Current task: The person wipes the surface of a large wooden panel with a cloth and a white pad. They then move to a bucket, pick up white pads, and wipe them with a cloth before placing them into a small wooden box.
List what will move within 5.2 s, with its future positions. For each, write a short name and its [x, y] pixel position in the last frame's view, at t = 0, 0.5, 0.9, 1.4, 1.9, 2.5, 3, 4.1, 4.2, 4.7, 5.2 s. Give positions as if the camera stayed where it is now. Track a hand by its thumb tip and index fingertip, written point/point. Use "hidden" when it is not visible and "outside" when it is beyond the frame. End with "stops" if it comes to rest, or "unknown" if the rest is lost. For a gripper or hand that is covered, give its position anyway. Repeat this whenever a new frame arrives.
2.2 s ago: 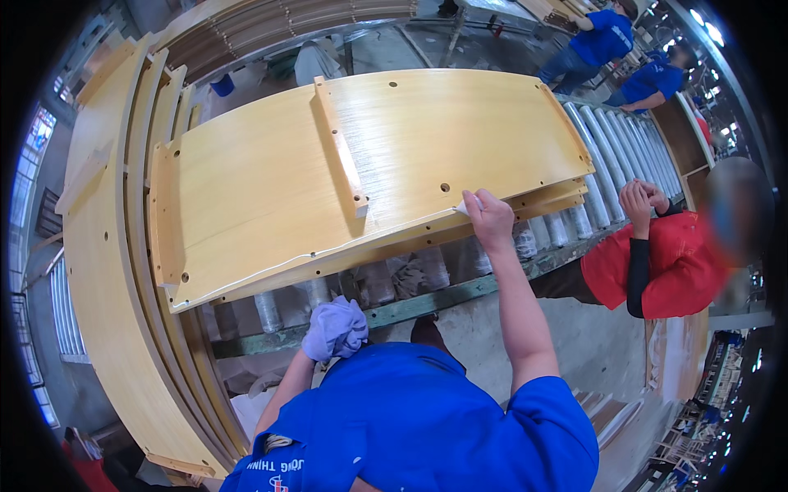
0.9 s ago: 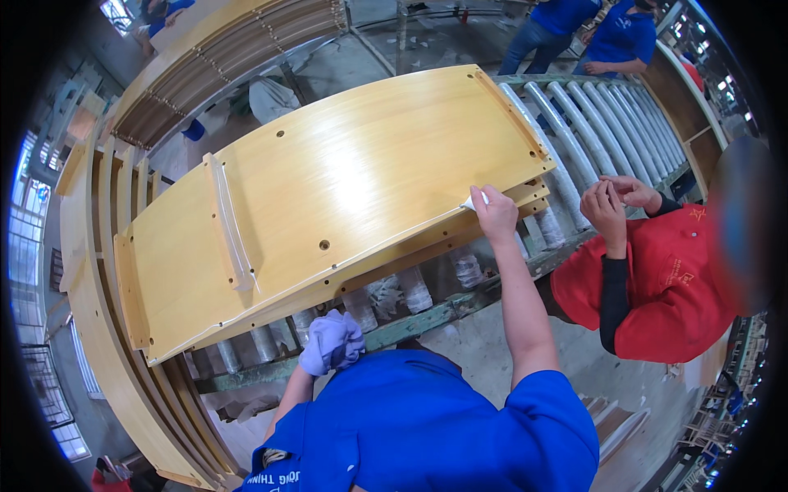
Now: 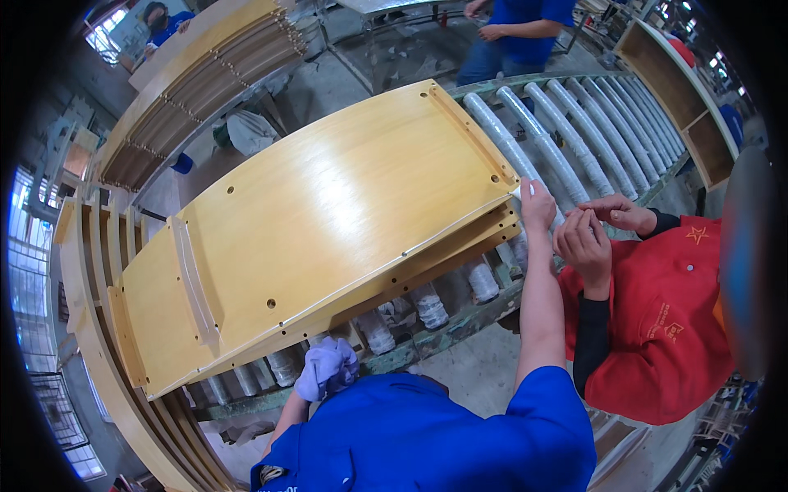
purple cloth: [327, 367] [323, 374] [333, 374] [442, 421] [580, 436] [664, 359] [700, 358] [705, 300] [702, 310] [700, 321] [698, 317]
small white glue pouch: [522, 191] [518, 185] [451, 294] [469, 425] [590, 443] [669, 390] [695, 372] [736, 305] [735, 293] [723, 269] [722, 269]
left hand: [358, 370]/[348, 370] [350, 376]/[346, 367] [362, 374]/[365, 364] [454, 427]/[460, 423] [576, 450]/[581, 447] [662, 371]/[662, 372] [701, 368]/[696, 369] [706, 294]/[706, 297] [702, 300]/[703, 305] [699, 311]/[698, 318] [698, 316]/[698, 317]
right hand: [522, 178]/[527, 185] [523, 174]/[528, 181] [470, 288]/[454, 291] [474, 422]/[466, 417] [594, 442]/[587, 436] [672, 392]/[670, 387] [697, 370]/[694, 367] [738, 305]/[735, 302] [737, 293]/[734, 290] [724, 267]/[721, 267] [722, 268]/[722, 268]

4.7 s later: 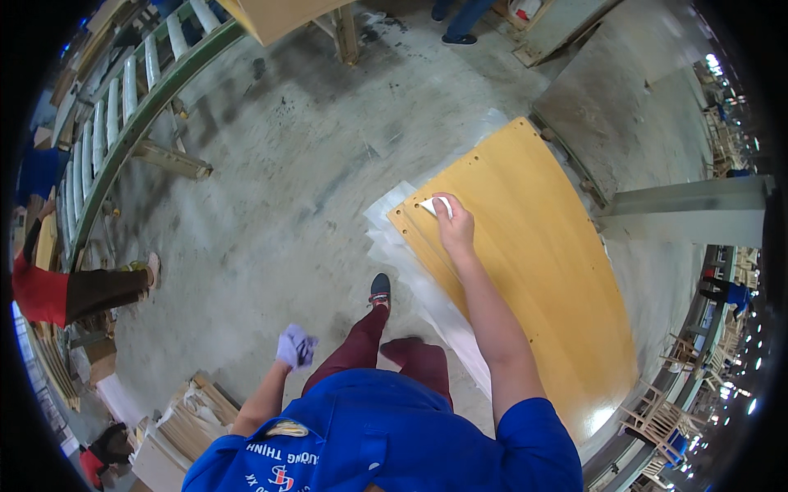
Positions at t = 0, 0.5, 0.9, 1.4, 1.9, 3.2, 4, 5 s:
purple cloth: [295, 348] [311, 336] [307, 333] [309, 326] [313, 320] [309, 315] [315, 315] [334, 314]
small white glue pouch: [436, 205] [431, 206] [444, 194] [489, 163] [499, 156] [543, 138] [559, 166] [595, 233]
left hand: [300, 326]/[312, 339] [329, 332]/[322, 334] [323, 332]/[321, 330] [329, 324]/[326, 323] [331, 315]/[331, 317] [332, 312]/[332, 311] [335, 306]/[336, 312] [355, 298]/[356, 309]
right hand: [433, 200]/[434, 199] [423, 201]/[432, 203] [440, 188]/[446, 192] [486, 154]/[488, 161] [497, 146]/[499, 155] [544, 127]/[545, 137] [560, 155]/[561, 162] [600, 227]/[598, 233]

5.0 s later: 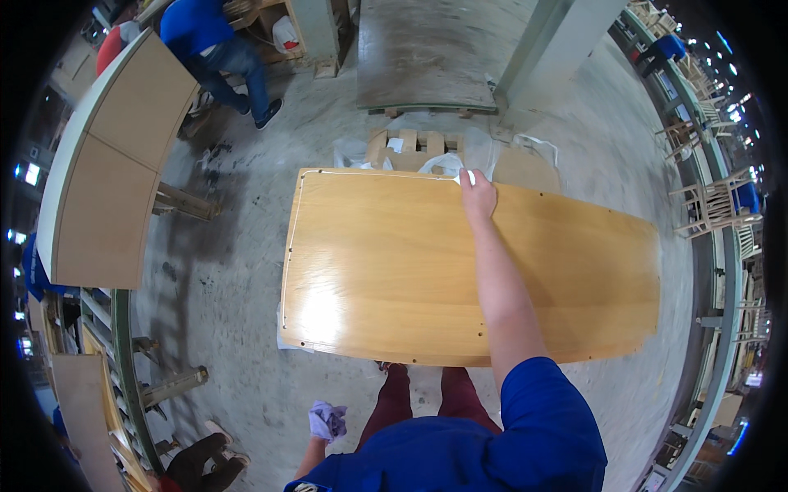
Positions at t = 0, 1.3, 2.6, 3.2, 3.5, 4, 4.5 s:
purple cloth: [327, 421] [389, 408] [480, 403] [499, 399] [500, 397] [509, 396] [513, 391]
small white glue pouch: [467, 177] [591, 207] [630, 219] [648, 225] [654, 226] [655, 229] [658, 255]
left hand: [333, 399]/[340, 406] [402, 392]/[405, 400] [491, 386]/[490, 395] [512, 388]/[509, 389] [513, 387]/[511, 390] [519, 383]/[517, 386] [522, 377]/[520, 386]
right hand: [463, 168]/[471, 171] [591, 199]/[593, 203] [633, 211]/[631, 216] [652, 219]/[650, 222] [656, 219]/[655, 222] [657, 223]/[656, 226] [660, 249]/[658, 253]

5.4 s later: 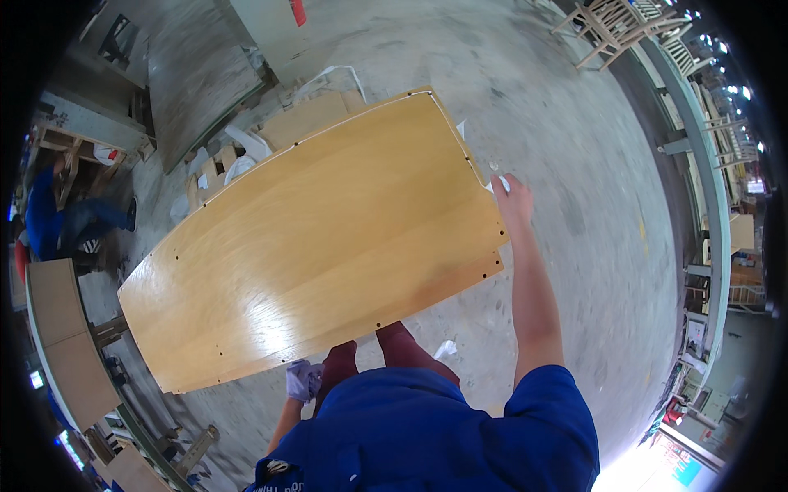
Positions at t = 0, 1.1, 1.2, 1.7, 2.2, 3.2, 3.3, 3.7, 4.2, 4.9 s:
purple cloth: [304, 380] [294, 400] [292, 417] [298, 467] [285, 449] [270, 429] [269, 428] [264, 433] [242, 469] outside
small white glue pouch: [499, 184] [369, 258] [314, 289] [234, 333] [233, 325] [197, 238] [196, 235] [192, 210] [217, 446] outside
left hand: [317, 366]/[323, 366] [302, 392]/[305, 393] [295, 405]/[300, 407] [289, 451]/[299, 457] [285, 434]/[289, 437] [266, 412]/[270, 414] [266, 411]/[270, 413] [257, 416]/[264, 416] [230, 461]/[232, 459] outside
right hand: [493, 177]/[501, 181] [375, 253]/[375, 251] [313, 286]/[316, 282] [225, 335]/[232, 326] [223, 324]/[232, 316] [187, 235]/[198, 228] [186, 233]/[197, 225] [184, 208]/[189, 197] [208, 441]/[219, 444] outside

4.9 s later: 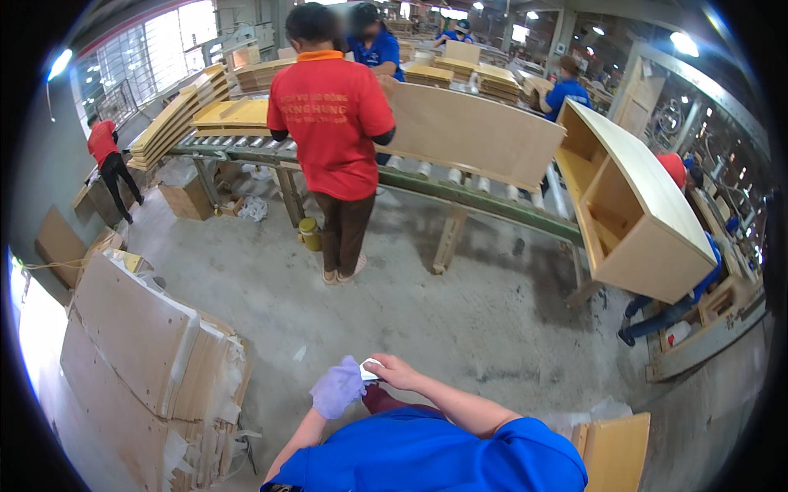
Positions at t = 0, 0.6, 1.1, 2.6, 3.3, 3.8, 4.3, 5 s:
purple cloth: [337, 386] [210, 314] [195, 240] [192, 188] [208, 192] [212, 189] [224, 201] [220, 211]
small white glue pouch: [369, 369] [278, 249] [267, 218] [201, 202] [211, 190] [212, 183] [225, 194] [225, 208]
white plastic bucket: hidden hidden [284, 176] [284, 176] [276, 178] [272, 181] [261, 224] [261, 224]
left hand: [364, 384]/[357, 381] [218, 306]/[218, 302] [198, 231]/[201, 232] [198, 183]/[202, 185] [211, 188]/[215, 186] [213, 185]/[218, 184] [227, 197]/[231, 195] [225, 208]/[229, 207]
right hand: [364, 364]/[364, 369] [275, 237]/[264, 244] [262, 207]/[256, 209] [252, 188]/[258, 187] [280, 168]/[285, 164] [267, 192]/[269, 193] [269, 219]/[270, 222] [276, 229]/[278, 227]

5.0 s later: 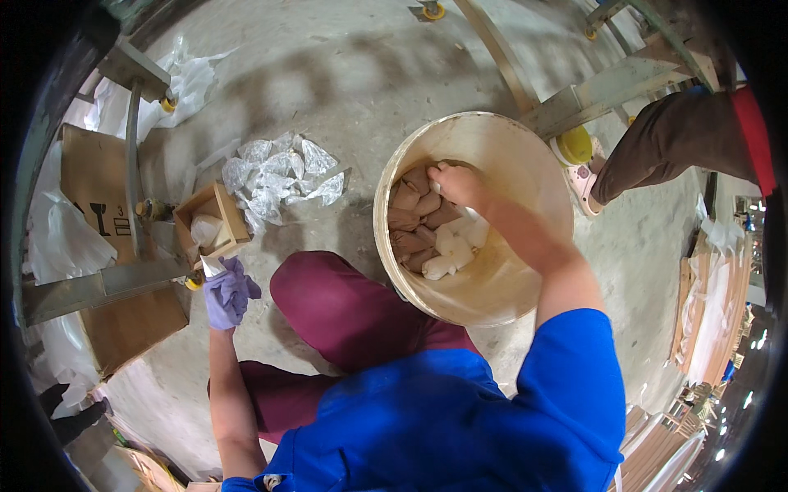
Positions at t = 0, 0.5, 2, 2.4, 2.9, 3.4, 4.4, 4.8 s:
purple cloth: [229, 294] [234, 280] [381, 178] [288, 234] [224, 315] [174, 323] [150, 374] [137, 386]
small white glue pouch: [213, 266] [233, 249] hidden hidden hidden [225, 389] stops
plump white glue pouch: [436, 184] [460, 194] [475, 177] [400, 206] [264, 297] [200, 301] [155, 391] [175, 382]
white plastic bucket: [474, 219] [474, 219] [460, 216] [419, 187] stops
small wooden box: [211, 225] [211, 225] [211, 225] [211, 225] [211, 225] [211, 225] [233, 301] [223, 319]
left hand: [230, 273]/[226, 254] [249, 262]/[252, 256] [404, 177]/[400, 158] [325, 218]/[315, 210] [232, 298]/[214, 286] [148, 307]/[154, 287] [122, 361]/[135, 360] [124, 373]/[122, 363]
right hand: [442, 183]/[436, 174] [471, 180]/[464, 169] [487, 204]/[489, 207] [419, 228]/[412, 232] [252, 288]/[251, 297] [193, 305]/[198, 307] [241, 295]/[245, 285] [180, 270]/[184, 274]

